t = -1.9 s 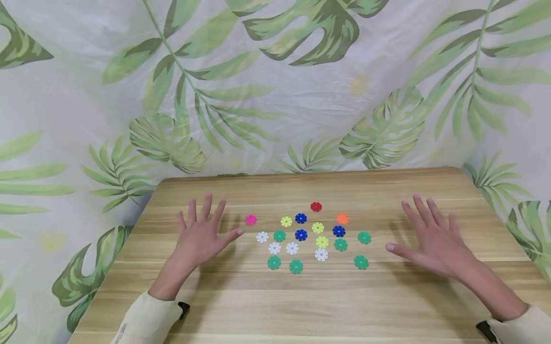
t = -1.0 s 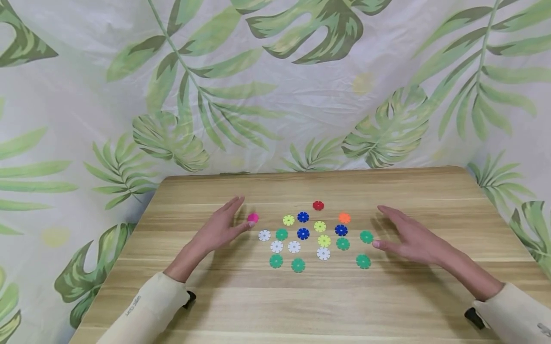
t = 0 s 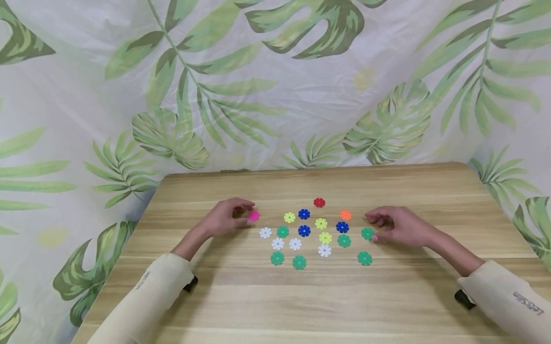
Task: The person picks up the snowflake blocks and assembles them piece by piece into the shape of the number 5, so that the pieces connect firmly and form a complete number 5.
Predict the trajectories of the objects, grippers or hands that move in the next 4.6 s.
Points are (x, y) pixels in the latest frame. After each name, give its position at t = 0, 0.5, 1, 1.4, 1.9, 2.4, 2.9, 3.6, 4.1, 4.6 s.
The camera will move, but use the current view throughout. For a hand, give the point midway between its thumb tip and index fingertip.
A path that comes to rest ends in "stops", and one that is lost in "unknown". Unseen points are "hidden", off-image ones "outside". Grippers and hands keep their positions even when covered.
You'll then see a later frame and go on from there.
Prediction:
pink snowflake block: (254, 216) (254, 215) (252, 213) (256, 205) (272, 195) (295, 187) (305, 187) (310, 189) stops
green snowflake block: (368, 233) (367, 233) (367, 233) (369, 224) (364, 207) (351, 197) (339, 190) (328, 188) (326, 190) (324, 191)
left hand: (242, 213) (246, 213) (245, 213) (247, 206) (264, 195) (287, 186) (297, 184) stops
right hand: (357, 226) (353, 230) (354, 233) (354, 227) (350, 208) (339, 196) (327, 189) (318, 189) (317, 191) (315, 192)

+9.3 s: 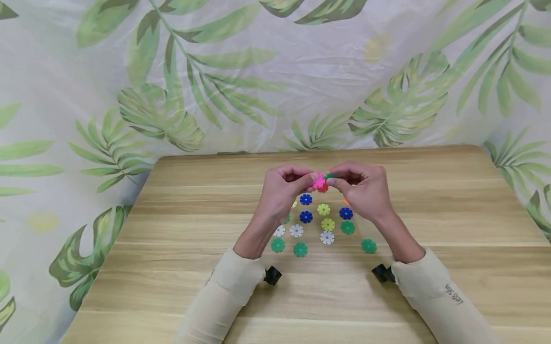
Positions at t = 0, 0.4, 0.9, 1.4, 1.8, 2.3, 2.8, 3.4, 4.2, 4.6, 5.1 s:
green snowflake block: (330, 177) (328, 177) (328, 175) (331, 177) (330, 177) (332, 174) (330, 177) (336, 173) (340, 172) stops
left hand: (305, 175) (301, 175) (302, 175) (308, 175) (308, 175) (303, 174) (302, 175) (286, 182) (259, 207) (258, 215) (260, 211)

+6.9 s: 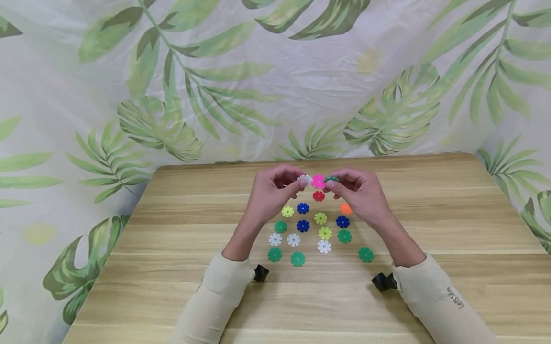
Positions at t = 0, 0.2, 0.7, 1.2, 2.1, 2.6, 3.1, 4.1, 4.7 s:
pink snowflake block: (318, 182) (318, 183) (319, 186) (320, 185) (328, 185) (331, 184) (333, 183) (330, 187) (330, 188)
green snowflake block: (331, 179) (331, 180) (333, 182) (334, 182) (343, 185) (348, 183) (350, 182) (346, 186) (345, 187)
white snowflake block: (305, 181) (305, 182) (309, 184) (310, 182) (318, 188) (321, 185) (323, 185) (320, 189) (320, 191)
left hand: (295, 179) (296, 182) (299, 184) (300, 181) (304, 188) (299, 188) (283, 200) (272, 221) (273, 224)

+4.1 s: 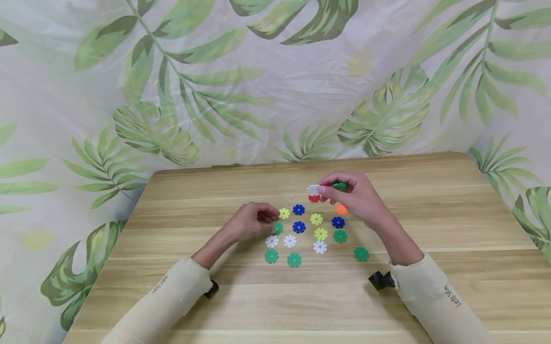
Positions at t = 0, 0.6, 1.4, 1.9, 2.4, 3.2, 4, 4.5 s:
green snowflake block: (277, 228) (277, 228) (279, 230) (278, 230) (283, 228) (287, 197) (296, 192) (298, 194)
left hand: (268, 223) (269, 226) (272, 228) (272, 228) (276, 223) (279, 195) (286, 188) (287, 191)

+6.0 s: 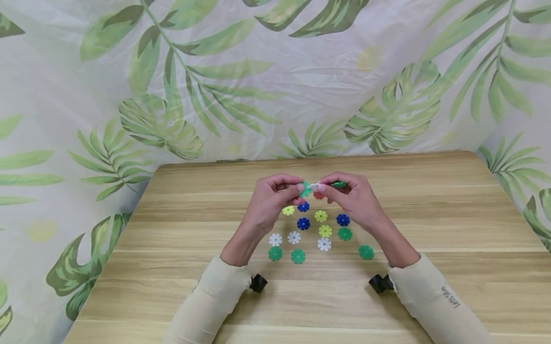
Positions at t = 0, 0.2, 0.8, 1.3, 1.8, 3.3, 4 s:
left hand: (293, 185) (294, 186) (298, 189) (298, 189) (296, 191) (273, 235) (269, 250)

